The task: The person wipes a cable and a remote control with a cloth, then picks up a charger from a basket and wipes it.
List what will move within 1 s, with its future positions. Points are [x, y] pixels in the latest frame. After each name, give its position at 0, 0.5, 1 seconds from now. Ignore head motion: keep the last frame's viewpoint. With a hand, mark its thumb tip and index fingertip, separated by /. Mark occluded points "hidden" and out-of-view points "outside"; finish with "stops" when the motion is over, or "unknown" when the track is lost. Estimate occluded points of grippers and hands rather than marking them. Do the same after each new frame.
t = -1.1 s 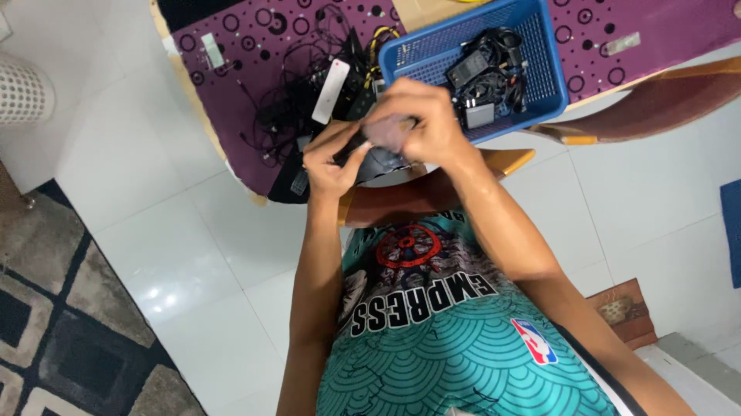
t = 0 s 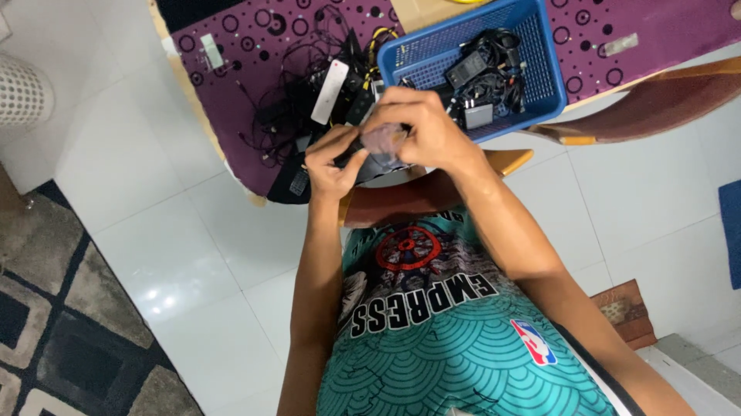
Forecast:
right hand: [391, 137]/[368, 126] [394, 137]/[370, 127] [373, 130]/[368, 117]

